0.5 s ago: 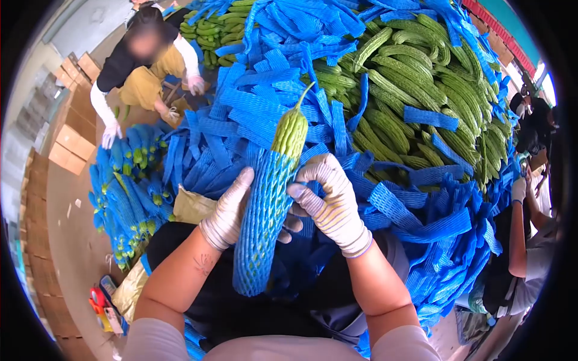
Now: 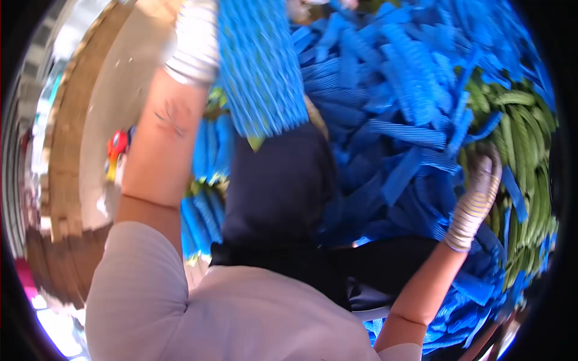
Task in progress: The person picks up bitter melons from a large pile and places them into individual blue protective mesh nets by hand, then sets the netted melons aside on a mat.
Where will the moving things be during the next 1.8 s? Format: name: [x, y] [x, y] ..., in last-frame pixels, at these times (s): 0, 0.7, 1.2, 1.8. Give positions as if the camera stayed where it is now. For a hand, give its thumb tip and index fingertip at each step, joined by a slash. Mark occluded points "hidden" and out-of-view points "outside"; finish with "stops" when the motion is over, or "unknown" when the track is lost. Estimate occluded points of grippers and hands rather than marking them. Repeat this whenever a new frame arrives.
bitter melon in blue mesh net: [256, 45] [182, 223] hidden hidden
empty blue mesh net: hidden hidden [369, 197] [437, 163]
left hand: outside [186, 220]/[173, 216] [206, 72]/[202, 52] [436, 165]/[437, 145]
right hand: [486, 159]/[486, 145] [431, 156]/[440, 142] [380, 198]/[390, 181] [456, 143]/[443, 134]

